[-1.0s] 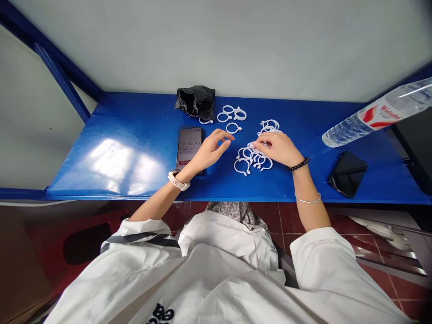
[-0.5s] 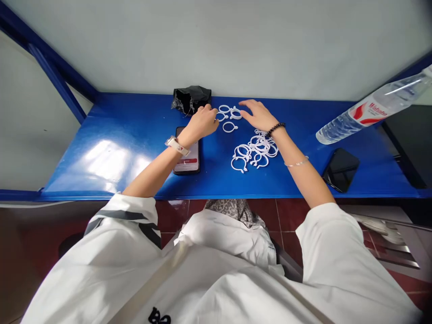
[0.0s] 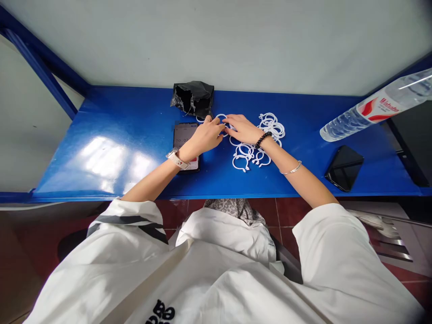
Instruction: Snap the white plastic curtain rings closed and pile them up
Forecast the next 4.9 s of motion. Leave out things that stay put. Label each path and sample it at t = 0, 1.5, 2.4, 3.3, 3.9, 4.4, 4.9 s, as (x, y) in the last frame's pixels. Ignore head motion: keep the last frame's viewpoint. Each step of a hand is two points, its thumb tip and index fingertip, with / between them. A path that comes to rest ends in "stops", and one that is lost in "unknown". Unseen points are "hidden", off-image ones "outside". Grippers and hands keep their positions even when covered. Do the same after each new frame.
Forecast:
white plastic curtain ring: (225, 131) (230, 140) (230, 140) (253, 137) stops
white plastic curtain ring: (220, 112) (220, 112) (220, 112) (220, 112) (216, 134) (234, 141) (235, 149)
left hand: (219, 133)/(222, 132) (240, 142)/(227, 147) (233, 131)/(220, 142) (217, 133)/(220, 134) (213, 139)/(214, 140) (234, 146)/(230, 147) (241, 148)/(229, 155)
right hand: (225, 129)/(220, 122) (227, 145)/(233, 147) (235, 132)/(245, 141) (251, 143)/(262, 152) (256, 148)/(261, 158) (237, 145)/(233, 141) (230, 149)/(237, 154)

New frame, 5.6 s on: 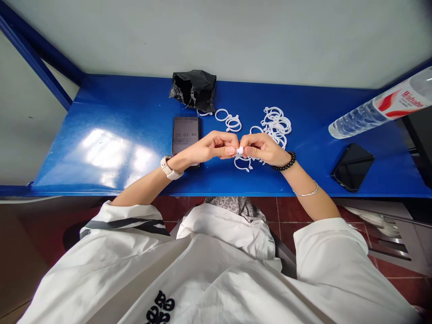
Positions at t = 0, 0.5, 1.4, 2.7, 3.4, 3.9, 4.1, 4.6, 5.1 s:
white plastic curtain ring: (240, 152) (242, 147) (273, 132) hidden hidden hidden hidden hidden hidden
white plastic curtain ring: (235, 126) (235, 126) (235, 126) (237, 136) (234, 147) (236, 149) (237, 152) (237, 153) (237, 148)
left hand: (245, 152)/(230, 157) (240, 140)/(230, 147) (224, 137)/(227, 137) (222, 136)/(227, 136) (245, 151)/(232, 153) (244, 149)/(227, 154) (244, 153)/(227, 157) (244, 156)/(228, 159) (238, 146)/(227, 152)
right hand: (242, 151)/(242, 155) (250, 142)/(253, 154) (271, 131)/(273, 135) (239, 139)/(239, 144) (232, 149)/(236, 147) (238, 146)/(241, 148) (240, 149)/(243, 151) (241, 151)/(244, 154) (245, 141)/(247, 149)

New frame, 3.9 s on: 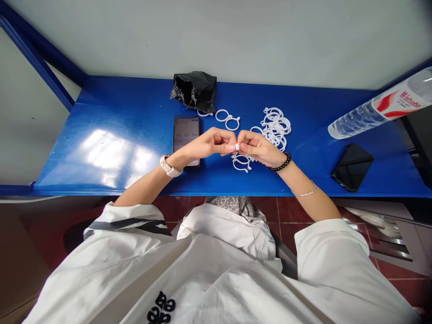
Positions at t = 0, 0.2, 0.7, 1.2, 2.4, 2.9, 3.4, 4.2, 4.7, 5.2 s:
white plastic curtain ring: (232, 123) (232, 123) (232, 123) (232, 123) (232, 123) (231, 123) (226, 135) (229, 137) (234, 139) (235, 140)
left hand: (245, 149)/(227, 154) (245, 153)/(228, 157) (244, 156)/(228, 159) (238, 146)/(227, 152) (211, 118)/(220, 116) (205, 119)/(215, 116) (229, 127)/(227, 128) (242, 139)/(230, 140) (243, 139)/(231, 146) (240, 137)/(228, 145)
right hand: (239, 146)/(241, 148) (240, 149)/(243, 151) (241, 151)/(244, 154) (245, 141)/(248, 149) (242, 109)/(238, 97) (229, 117)/(228, 113) (228, 132)/(229, 132) (233, 139)/(231, 139) (235, 139)/(234, 145) (235, 140)/(234, 145)

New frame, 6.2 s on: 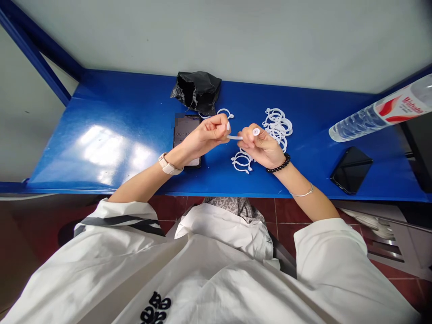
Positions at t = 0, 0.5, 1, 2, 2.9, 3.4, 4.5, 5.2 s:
white plastic curtain ring: (240, 137) (256, 126) (257, 132) hidden hidden hidden hidden hidden
white plastic curtain ring: (224, 114) (224, 114) (224, 118) (235, 143) (238, 154) (241, 165) (253, 130) (243, 132)
left hand: (237, 129)/(222, 137) (231, 126)/(235, 122) (221, 133)/(229, 127) (241, 150)/(234, 147) (234, 146)/(226, 155) (240, 160)/(224, 167) (217, 127)/(225, 119) (215, 127)/(222, 116)
right hand: (249, 138)/(250, 144) (249, 122)/(250, 131) (261, 129)/(268, 139) (236, 142)/(241, 150) (238, 150)/(244, 159) (239, 159)/(256, 169) (250, 122)/(255, 135) (248, 128)/(249, 135)

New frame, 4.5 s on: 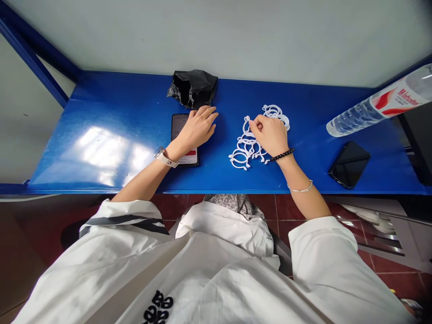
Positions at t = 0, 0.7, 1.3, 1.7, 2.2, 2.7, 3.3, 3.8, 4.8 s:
black plastic bag: (193, 88) (193, 88) (198, 86) (198, 83) (188, 83) (167, 86) stops
white plastic curtain ring: (250, 127) (241, 129) (236, 126) stops
white plastic curtain ring: hidden hidden hidden hidden (201, 110) (221, 123) (233, 131) (232, 131) (233, 137)
left hand: (214, 124)/(222, 117) (212, 125)/(219, 114) (210, 122)/(216, 119) (199, 114)/(210, 110) (172, 94)/(178, 94) (151, 74)/(151, 76) (239, 134)/(234, 130) (234, 132)/(231, 131) (239, 132)/(224, 143)
right hand: (247, 119)/(252, 131) (245, 125)/(247, 132) (235, 122)/(230, 110) (217, 120)/(210, 112) (212, 123)/(199, 115) (225, 125)/(216, 121) (232, 130)/(230, 122) (232, 132)/(228, 129) (233, 137)/(235, 145)

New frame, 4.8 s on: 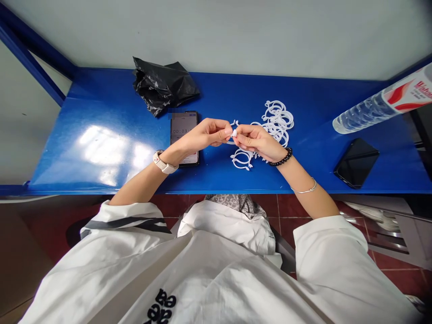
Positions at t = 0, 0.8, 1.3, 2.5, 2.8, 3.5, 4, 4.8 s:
white plastic curtain ring: (234, 136) (235, 130) (255, 129) hidden hidden hidden hidden hidden
white plastic curtain ring: (240, 160) (240, 160) (240, 160) (231, 140) (228, 134) (234, 129) (220, 137) (226, 133)
left hand: (242, 131)/(226, 142) (239, 124)/(226, 135) (220, 130)/(218, 135) (226, 132)/(221, 136) (232, 131)/(226, 134) (239, 141)/(235, 122) (220, 144)/(219, 132) (225, 137)/(229, 121)
right hand: (235, 136)/(237, 144) (238, 125)/(237, 134) (245, 124)/(244, 124) (237, 136)/(233, 132) (237, 133)/(232, 131) (242, 119)/(237, 125) (240, 131)/(239, 135) (252, 120)/(250, 123)

